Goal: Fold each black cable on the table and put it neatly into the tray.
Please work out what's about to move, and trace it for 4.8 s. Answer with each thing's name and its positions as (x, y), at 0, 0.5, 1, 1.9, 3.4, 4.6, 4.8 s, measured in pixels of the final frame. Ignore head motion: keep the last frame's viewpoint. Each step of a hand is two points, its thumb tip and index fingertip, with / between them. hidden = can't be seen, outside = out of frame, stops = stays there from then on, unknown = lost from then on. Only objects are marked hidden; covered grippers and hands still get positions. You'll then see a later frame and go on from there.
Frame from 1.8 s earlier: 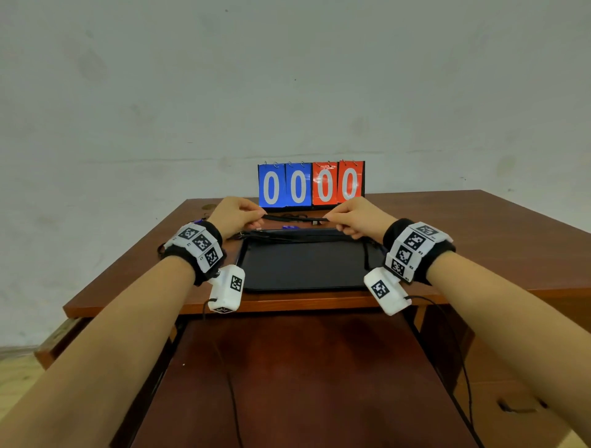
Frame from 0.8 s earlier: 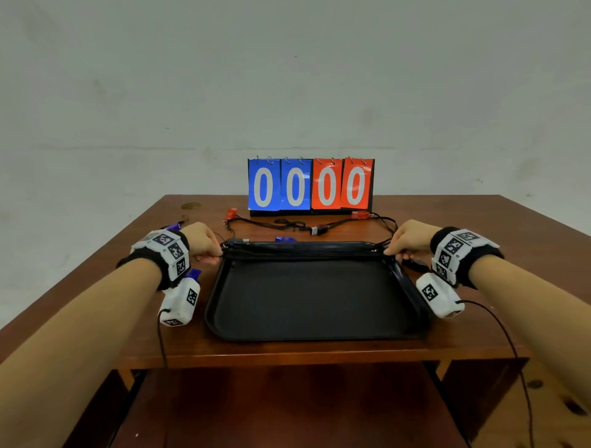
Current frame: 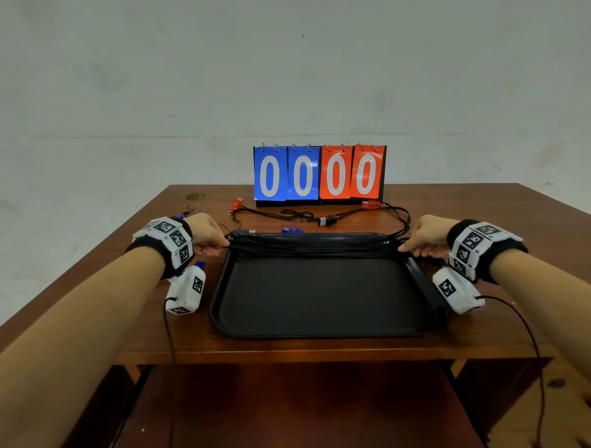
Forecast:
black cable: hidden hidden (130, 281) (148, 261) (202, 207) (337, 158) (346, 179)
left hand: (224, 247)/(220, 252) (207, 232)/(203, 226) (101, 276)/(104, 267) (143, 272)/(145, 267) (205, 177)/(211, 170) (263, 140)/(268, 144) (278, 159)/(278, 160)
right hand: (401, 253)/(414, 254) (385, 233)/(394, 226) (209, 273)/(219, 258) (154, 258)/(154, 259) (199, 200)/(198, 205) (406, 153)/(393, 160) (414, 178)/(402, 185)

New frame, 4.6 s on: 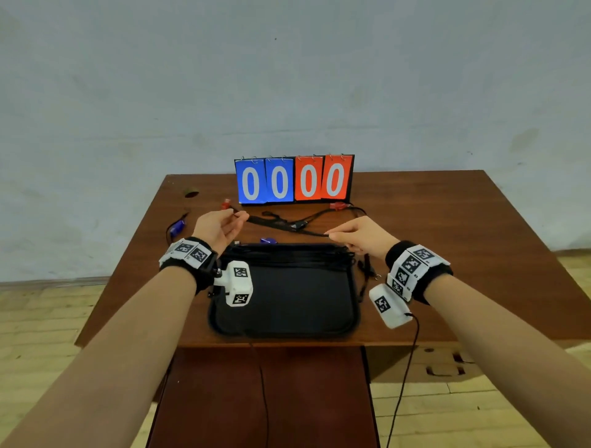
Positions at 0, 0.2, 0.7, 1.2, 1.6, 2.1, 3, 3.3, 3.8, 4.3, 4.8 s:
black cable: (286, 227) (295, 236) (288, 259) (282, 265) (282, 269) (282, 270) hidden hidden hidden hidden hidden
black cable: (323, 212) (323, 212) (323, 212) (323, 212) (323, 212) (323, 212) (323, 212) (323, 212) (323, 212) (363, 212) (381, 192)
left hand: (232, 211)/(237, 211) (245, 220)/(245, 220) (238, 260)/(237, 261) (221, 258)/(216, 264) (223, 262)/(215, 264) (218, 260)/(210, 256) (308, 230)/(305, 228) (343, 229)/(341, 226) (358, 221)/(356, 217) (355, 221)/(358, 211) (381, 205)/(379, 205)
right hand: (332, 234)/(325, 234) (343, 239)/(337, 240) (337, 249)/(335, 253) (341, 266)/(341, 270) (344, 267)/(352, 269) (349, 265)/(360, 272) (406, 252)/(411, 254) (402, 240)/(403, 240) (376, 225)/(371, 218) (364, 226)/(364, 225) (394, 183)/(397, 181)

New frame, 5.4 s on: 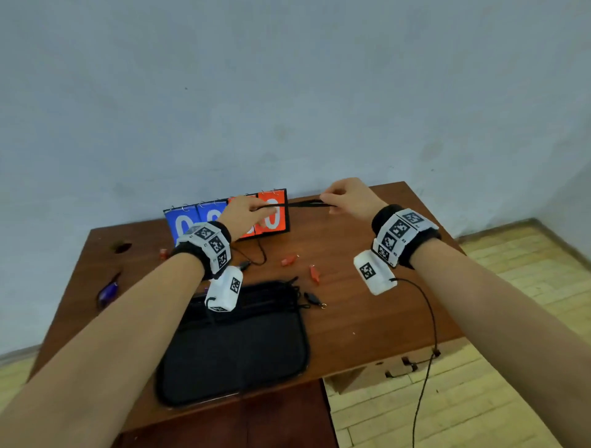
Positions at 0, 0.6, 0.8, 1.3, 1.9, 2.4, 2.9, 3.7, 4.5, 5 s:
black cable: (286, 205) (249, 222) (238, 248) (219, 286) (226, 318) (230, 333) (237, 322) (234, 321) (232, 321) (219, 321)
left hand: (276, 208)/(275, 214) (162, 237)/(164, 254) (147, 263)/(135, 285) (122, 304)/(123, 316) (126, 333)/(138, 328) (143, 347)/(145, 348) (158, 334)/(156, 334) (154, 331)/(150, 331) (149, 332)/(144, 330) (137, 328)/(134, 323)
right hand: (320, 195)/(322, 202) (324, 197)/(321, 195) (306, 218)/(305, 218) (294, 269)/(291, 274) (308, 304)/(305, 306) (311, 319)/(305, 318) (312, 313)/(306, 311) (307, 306)/(306, 304) (307, 306)/(305, 303) (272, 296)/(273, 293)

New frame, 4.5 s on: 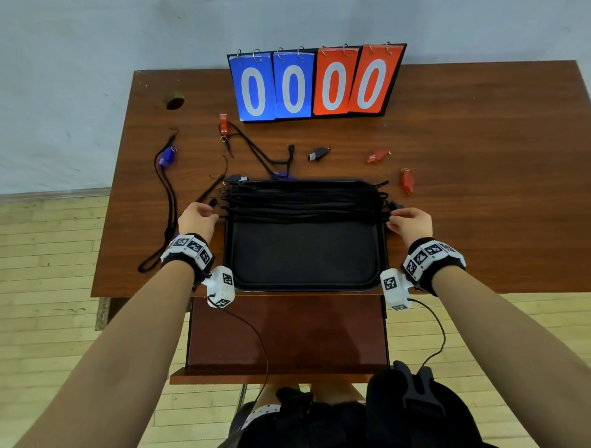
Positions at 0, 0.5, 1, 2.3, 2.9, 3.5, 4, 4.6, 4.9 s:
black cable: (305, 219) (292, 218) hidden hidden hidden hidden hidden hidden hidden
black cable: (207, 193) (207, 193) (207, 193) (162, 219) (197, 217) (267, 226) (287, 231) (297, 222) (305, 229)
left hand: (215, 213)/(210, 209) (204, 208)/(200, 201) (140, 239)/(136, 231) (128, 219)/(130, 223) (155, 216)/(150, 208) (193, 211)/(189, 202) (206, 212)/(210, 215) (201, 226)/(208, 222) (215, 233)/(219, 231)
right hand: (392, 220)/(391, 216) (360, 203)/(361, 199) (216, 214)/(216, 211) (163, 227)/(168, 227) (224, 236)/(224, 235) (328, 232)/(325, 239) (365, 228)/(360, 231) (388, 216)/(382, 220) (388, 227)/(386, 228)

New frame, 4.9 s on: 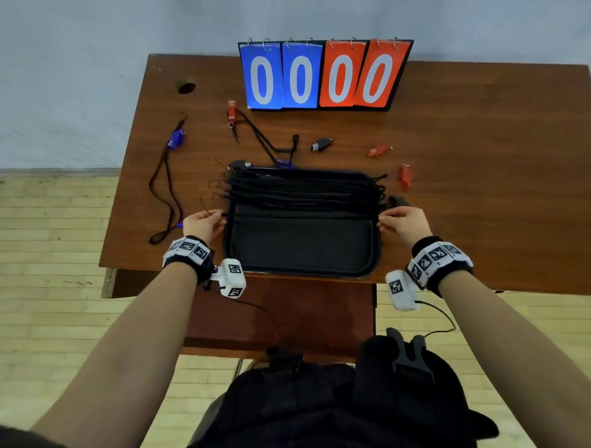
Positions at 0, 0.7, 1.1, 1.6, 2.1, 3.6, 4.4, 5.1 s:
black cable: (164, 185) (164, 185) (164, 185) (164, 185) (164, 185) (159, 176) (204, 174) (293, 216)
left hand: (217, 215)/(221, 213) (225, 203)/(226, 200) (221, 203)/(219, 200) (207, 202)/(202, 199) (162, 194)/(158, 190) (151, 160)/(149, 161) (133, 156)/(140, 149) (212, 211)/(210, 208)
right hand: (382, 218)/(380, 219) (379, 213)/(384, 215) (378, 212)/(385, 214) (371, 208)/(378, 207) (262, 182)/(270, 175) (163, 187)/(168, 186) (254, 184)/(252, 188) (373, 217)/(371, 221)

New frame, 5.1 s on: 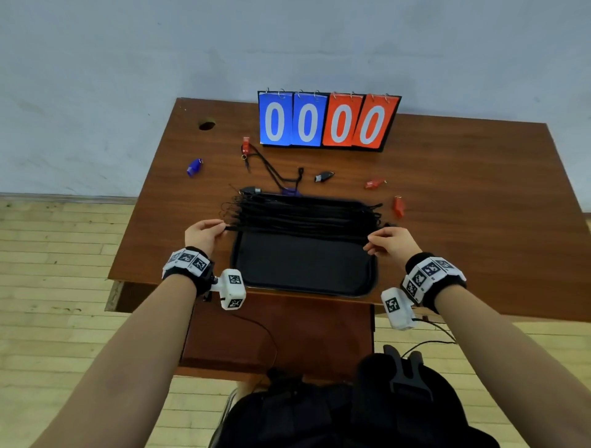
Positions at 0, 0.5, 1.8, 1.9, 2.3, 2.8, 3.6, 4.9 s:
black cable: (272, 171) (272, 171) (272, 171) (272, 171) (272, 171) (272, 171) (272, 169) (285, 158)
left hand: (223, 227)/(222, 224) (233, 234)/(232, 230) (230, 225)/(226, 221) (228, 225)/(223, 220) (226, 222)/(225, 218) (242, 198)/(242, 193) (248, 157)/(238, 158) (273, 170)/(275, 146)
right hand: (370, 237)/(369, 240) (379, 247)/(376, 250) (377, 245)/(380, 242) (376, 245)/(380, 241) (379, 236)/(387, 235) (362, 204)/(368, 201) (293, 174)/(290, 169) (305, 152)/(305, 151)

